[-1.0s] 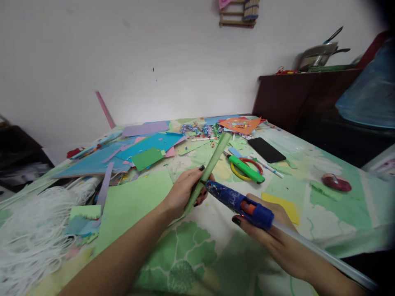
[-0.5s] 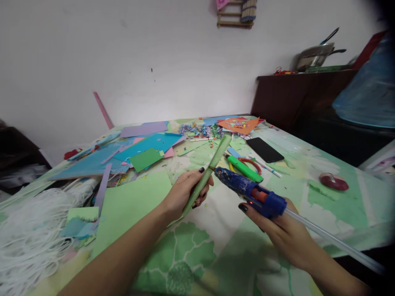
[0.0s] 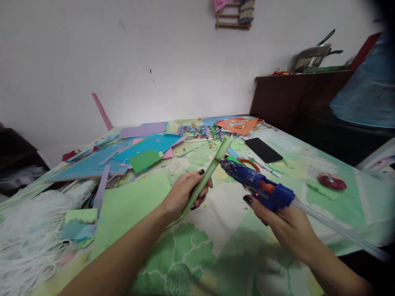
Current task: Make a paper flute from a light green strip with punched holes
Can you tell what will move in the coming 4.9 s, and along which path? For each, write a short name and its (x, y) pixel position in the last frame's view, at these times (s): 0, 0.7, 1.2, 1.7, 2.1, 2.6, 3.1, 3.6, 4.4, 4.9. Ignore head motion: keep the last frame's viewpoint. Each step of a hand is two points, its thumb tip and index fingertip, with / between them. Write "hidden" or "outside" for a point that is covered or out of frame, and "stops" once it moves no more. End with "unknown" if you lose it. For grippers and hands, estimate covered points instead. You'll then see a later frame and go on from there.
blue hot glue gun: (259, 183) (275, 171) (273, 174) (271, 177) (269, 179) (257, 191) (257, 193) (264, 185) (260, 189) (281, 171)
right hand: (249, 199)/(252, 208) (260, 186)/(269, 206) unknown

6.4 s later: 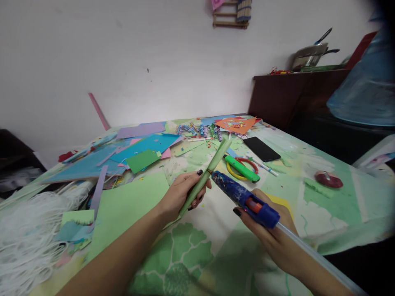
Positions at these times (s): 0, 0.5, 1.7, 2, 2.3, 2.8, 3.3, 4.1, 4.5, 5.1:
light green rolled paper tube with holes: (207, 175) (203, 173) (206, 176) (204, 176) (204, 173) (205, 173) (207, 174) (207, 172) (211, 164) (188, 154)
blue hot glue gun: (246, 200) (245, 212) (222, 206) stops
left hand: (203, 172)/(207, 188) (200, 170)/(206, 183) (204, 172)/(203, 160) (204, 175)/(202, 152) (201, 178)/(204, 158) (200, 179)/(205, 159) (201, 183)/(209, 161) (206, 179)/(197, 153) (205, 177)/(213, 172) (189, 159)/(191, 158)
right hand: (241, 212)/(249, 216) (244, 221)/(243, 212) (217, 147)/(209, 146) (213, 154)/(202, 151) (212, 158)/(200, 153) (212, 159)/(200, 156) (219, 154)/(208, 157) (215, 157)/(210, 156) (225, 148)/(220, 146) (207, 182)/(193, 182)

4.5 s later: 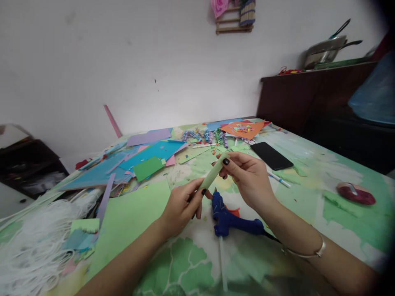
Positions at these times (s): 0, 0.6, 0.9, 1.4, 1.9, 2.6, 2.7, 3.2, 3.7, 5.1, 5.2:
light green rolled paper tube with holes: (210, 177) (187, 166) (185, 165) (187, 166) (187, 171) (180, 168) (180, 167) (179, 161) (177, 161) (214, 170) (215, 169)
left hand: (204, 190)/(214, 185) (188, 171)/(191, 168) (188, 173)/(189, 169) (192, 177)/(191, 173) (189, 175)/(190, 172) (186, 173)/(188, 170) (187, 175)/(191, 170) (193, 177)/(193, 171) (194, 181)/(192, 176) (207, 192)/(205, 188) (207, 192)/(205, 188)
right hand: (224, 160)/(220, 158) (206, 197)/(191, 197) (207, 196)/(191, 193) (196, 198)/(194, 189) (197, 199)/(195, 193) (196, 204)/(191, 196) (197, 201)/(192, 194) (201, 193)/(196, 190) (202, 194)/(198, 187) (214, 174)/(213, 165) (216, 171)/(216, 163)

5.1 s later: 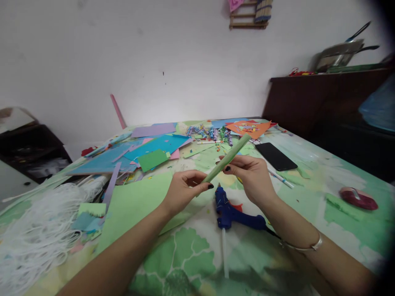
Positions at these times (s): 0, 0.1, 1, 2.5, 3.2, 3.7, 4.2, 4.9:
light green rolled paper tube with holes: (222, 164) (223, 164) (217, 171) (218, 174) (215, 154) (215, 155) (215, 156) (231, 156)
left hand: (214, 186)/(211, 182) (214, 185)/(211, 182) (208, 183)/(212, 181) (208, 183)/(213, 182) (191, 165)/(175, 161) (186, 163)/(181, 161) (187, 163)/(182, 163) (210, 186)/(215, 178)
right hand: (222, 168)/(222, 159) (225, 166)/(225, 158) (218, 174)/(219, 167) (234, 163)/(236, 162) (247, 151)/(253, 151) (246, 152)/(252, 151) (244, 152)/(249, 152) (243, 147)/(255, 146)

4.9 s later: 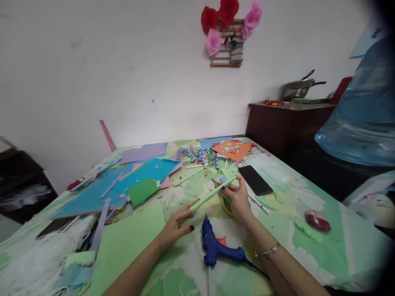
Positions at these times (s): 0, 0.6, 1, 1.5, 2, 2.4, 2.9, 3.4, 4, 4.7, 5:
light green rolled paper tube with holes: (213, 193) (210, 194) (208, 217) (186, 268) (190, 264) (194, 266) (202, 274) (202, 281) (198, 275) (193, 266) (189, 252)
left hand: (195, 226)/(200, 214) (192, 216)/(199, 212) (166, 218)/(181, 215) (182, 246)/(194, 255) (186, 246)/(195, 263) (190, 249)/(197, 267) (198, 253)/(204, 276) (198, 254)/(205, 276) (191, 243)/(201, 263) (187, 235)/(196, 251) (182, 236)/(192, 246)
right hand: (222, 186)/(234, 180) (223, 184)/(234, 179) (221, 198)/(227, 177) (191, 243)/(192, 236) (197, 250)/(197, 244) (201, 253)/(204, 247) (205, 242)/(207, 232) (204, 238)/(203, 229) (200, 258)/(201, 226) (195, 277)/(197, 224) (194, 274)/(195, 232)

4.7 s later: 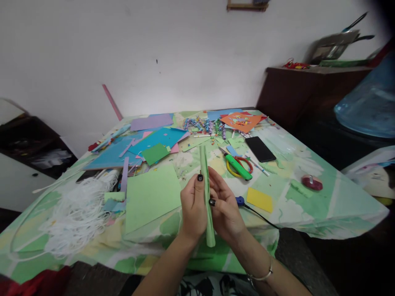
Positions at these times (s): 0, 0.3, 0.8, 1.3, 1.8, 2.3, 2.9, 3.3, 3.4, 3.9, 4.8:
light green rolled paper tube with holes: (207, 196) (203, 188) (203, 183) (183, 185) (180, 181) (196, 182) (200, 185) (200, 186) (199, 185) (196, 185) (196, 183)
blue hot glue gun: (239, 201) (239, 201) (239, 201) (220, 195) (230, 186) (242, 208) (242, 209) (245, 206) (246, 206) (253, 200) (247, 203)
left hand: (202, 176)/(209, 188) (198, 175)/(205, 185) (206, 186)/(205, 180) (188, 185)/(185, 180) (187, 181)/(185, 175) (201, 186)/(201, 176) (205, 191)/(206, 179) (205, 188)/(206, 179) (206, 188)/(205, 180) (201, 188)/(200, 179) (202, 186)/(201, 179)
right hand: (209, 201)/(209, 170) (207, 200)/(207, 176) (217, 201)/(214, 190) (230, 209)/(228, 187) (233, 193)/(229, 185) (240, 225)/(228, 217) (235, 227)/(232, 222) (238, 222)/(237, 224) (239, 221)/(238, 223) (245, 212)/(244, 216) (240, 214)/(244, 224)

